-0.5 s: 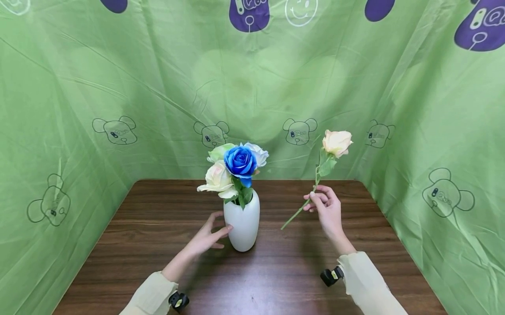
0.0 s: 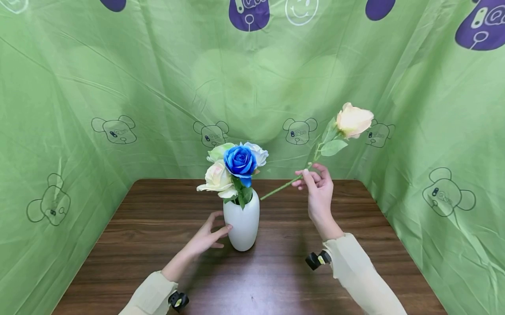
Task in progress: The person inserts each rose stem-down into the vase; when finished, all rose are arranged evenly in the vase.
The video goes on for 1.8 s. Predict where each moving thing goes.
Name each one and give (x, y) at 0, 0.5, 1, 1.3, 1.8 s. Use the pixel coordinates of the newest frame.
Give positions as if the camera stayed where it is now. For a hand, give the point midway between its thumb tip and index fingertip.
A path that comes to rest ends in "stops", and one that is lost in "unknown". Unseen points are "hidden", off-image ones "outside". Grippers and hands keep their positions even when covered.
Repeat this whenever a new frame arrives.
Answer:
peach rose with green stem: (324, 149) (299, 140) (264, 157) (259, 168) (261, 170)
right hand: (307, 169) (282, 165) (255, 186) (251, 196) (256, 177)

